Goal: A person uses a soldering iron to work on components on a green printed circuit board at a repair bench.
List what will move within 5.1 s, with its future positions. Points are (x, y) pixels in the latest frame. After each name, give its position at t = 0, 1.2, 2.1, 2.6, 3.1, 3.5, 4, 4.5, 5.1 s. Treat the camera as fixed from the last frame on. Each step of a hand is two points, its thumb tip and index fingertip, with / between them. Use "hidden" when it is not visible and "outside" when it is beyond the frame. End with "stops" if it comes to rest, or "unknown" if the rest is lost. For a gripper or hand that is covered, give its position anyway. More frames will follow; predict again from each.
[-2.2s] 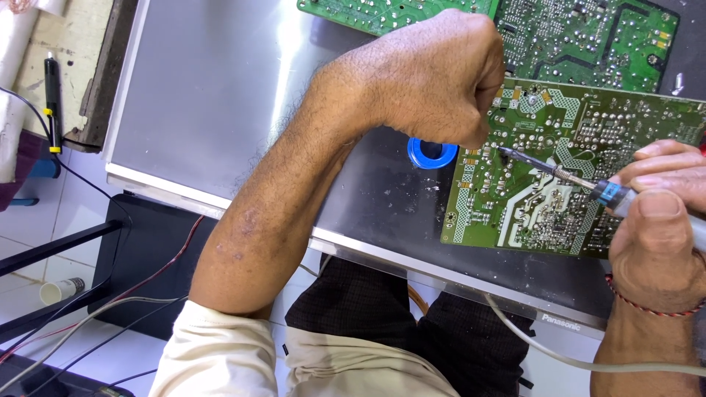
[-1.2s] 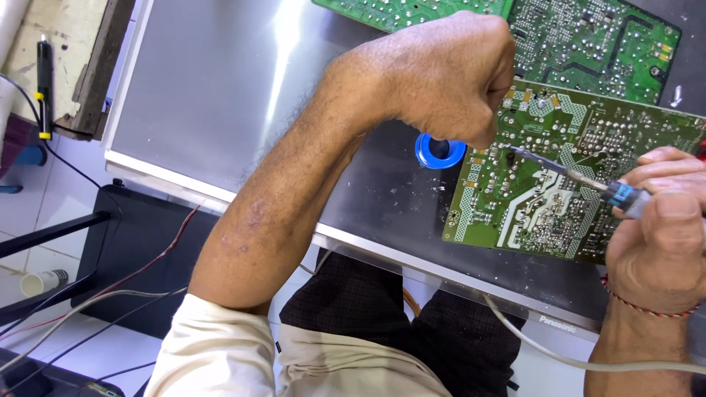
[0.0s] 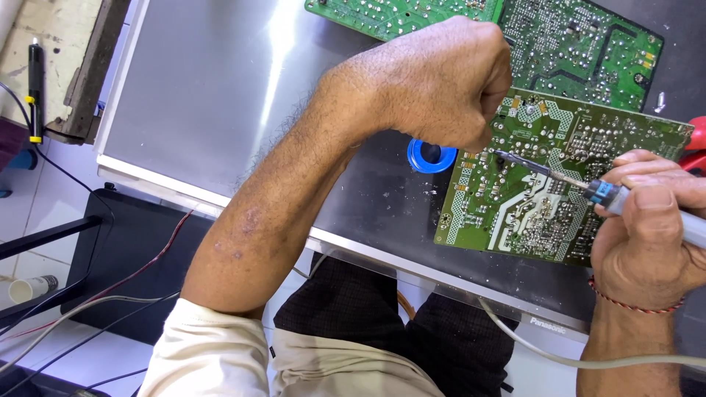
thin solder wire: (490, 150) (487, 126) (492, 139) (492, 137) (495, 141) stops
left hand: (464, 144)/(460, 139) (477, 111)/(472, 114) (464, 126)/(461, 129) (464, 126)/(452, 120) (457, 117)/(454, 122) (452, 121)/(444, 103) stops
right hand: (644, 187)/(641, 205) (650, 183)/(640, 198) (658, 188)/(650, 203) (651, 184)/(646, 198) stops

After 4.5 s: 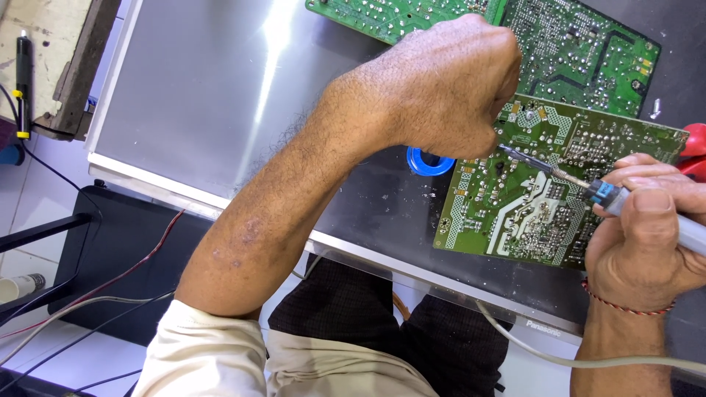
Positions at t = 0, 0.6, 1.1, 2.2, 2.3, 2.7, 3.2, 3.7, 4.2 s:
soldering iron with grey and blue handle: (602, 194) (602, 195) (604, 195) (608, 196) (605, 196) (605, 194) (605, 195) (606, 196) (634, 195)
thin solder wire: (498, 144) (498, 145) (497, 145) (502, 145) (500, 145) (504, 146) (506, 146) (506, 146) (508, 115)
left hand: (452, 125)/(447, 105) (449, 124)/(448, 103) (451, 123)/(448, 112) (465, 126)/(455, 124) (463, 125)/(458, 125) (461, 127)/(463, 128) (464, 127)/(470, 128) (460, 127)/(460, 120) (499, 104)/(482, 110)
right hand: (645, 187)/(641, 208) (646, 191)/(638, 204) (646, 193)/(634, 208) (650, 192)/(646, 207) (647, 194)/(643, 205) (647, 193)/(641, 206) (647, 193)/(643, 208) (647, 193)/(643, 208) (678, 197)/(648, 208)

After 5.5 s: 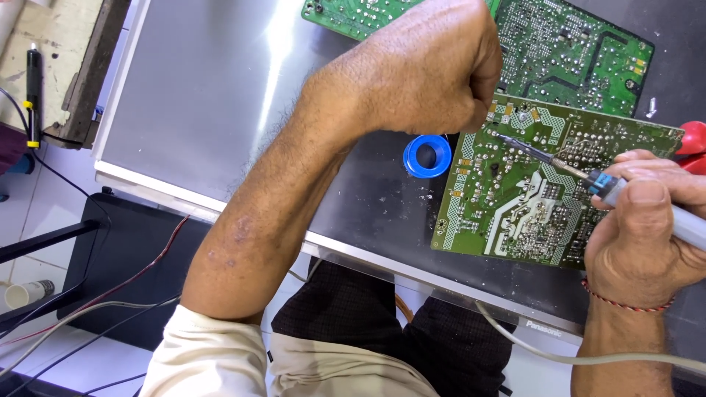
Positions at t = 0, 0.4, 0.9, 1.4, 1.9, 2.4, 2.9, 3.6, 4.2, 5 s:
thin solder wire: (489, 125) (508, 112) (489, 130) stops
left hand: (467, 113)/(469, 125) (495, 106)/(489, 92) (461, 109)/(475, 113) (455, 112)/(469, 121) (457, 114)/(469, 122) (458, 113)/(470, 119) (460, 115)/(469, 120) stops

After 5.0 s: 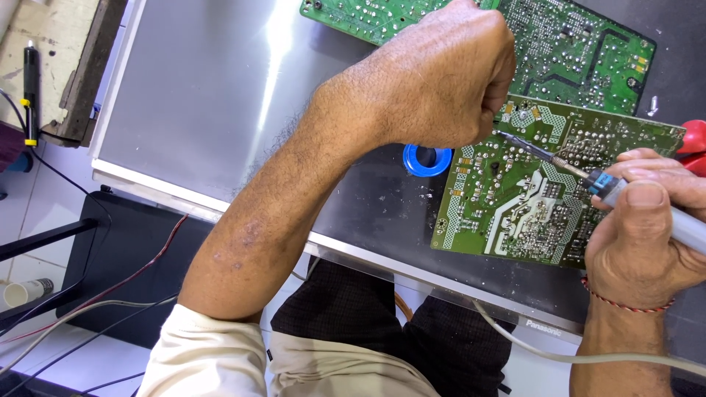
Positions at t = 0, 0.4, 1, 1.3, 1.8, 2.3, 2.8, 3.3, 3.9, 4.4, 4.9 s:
soldering iron with grey and blue handle: (601, 184) (601, 184) (603, 186) (598, 186) (599, 184) (666, 144) (615, 142) stops
right hand: (641, 188)/(637, 192) (642, 188)/(636, 194) (645, 189)/(640, 195) (633, 191)/(633, 190) (638, 188)/(635, 190) (688, 142)/(679, 138) (669, 120)/(633, 154) (669, 121)/(633, 145) (669, 118)/(631, 145) (670, 117)/(634, 137) (670, 118)/(629, 153)

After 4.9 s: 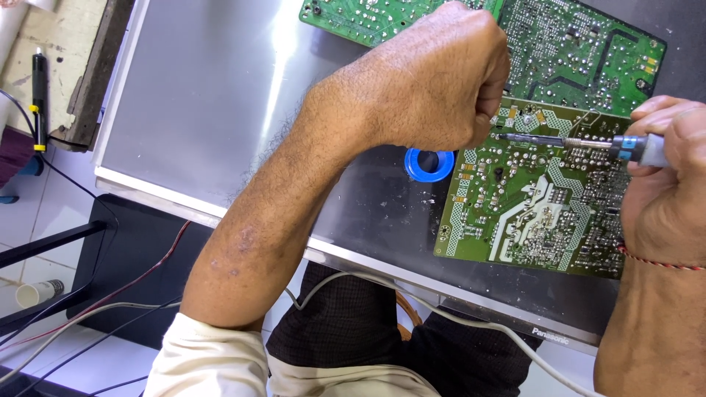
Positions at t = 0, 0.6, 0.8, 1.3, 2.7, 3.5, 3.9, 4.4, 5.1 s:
soldering iron with grey and blue handle: (621, 147) (622, 148) (619, 149) (617, 158) (618, 160) (617, 161) (619, 162) (615, 162) (622, 162)
right hand: (681, 121)/(638, 158) (679, 124)/(645, 146) (673, 124)/(637, 153) (669, 140)/(638, 158) (665, 138)/(652, 151) (671, 142)/(650, 152) (681, 142)/(654, 152) (676, 145)/(648, 152) (683, 146)/(656, 152)

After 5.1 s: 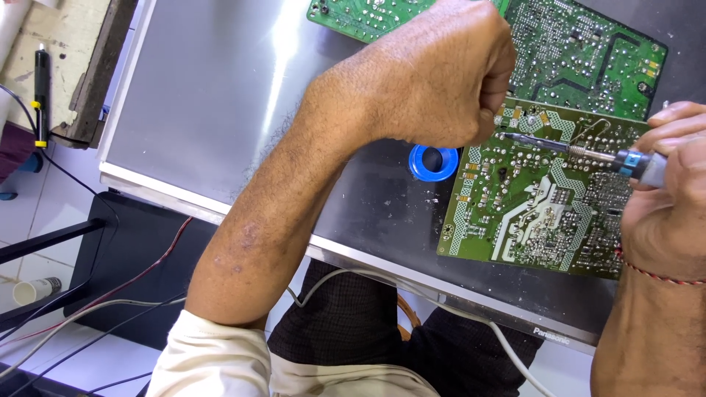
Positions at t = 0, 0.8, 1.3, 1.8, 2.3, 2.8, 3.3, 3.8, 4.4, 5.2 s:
soldering iron with grey and blue handle: (624, 163) (608, 164) (607, 166) (606, 167) (605, 167) (606, 167) (605, 166) (611, 166) (625, 161) (618, 153)
right hand: (685, 148)/(657, 154) (662, 155)/(640, 158) (661, 160)/(638, 159) (661, 158)/(639, 162) (667, 154)/(639, 161) (660, 162)/(639, 161) (658, 163)/(640, 157) (663, 152)/(646, 156) (682, 151)/(652, 162) (671, 137)/(635, 180)

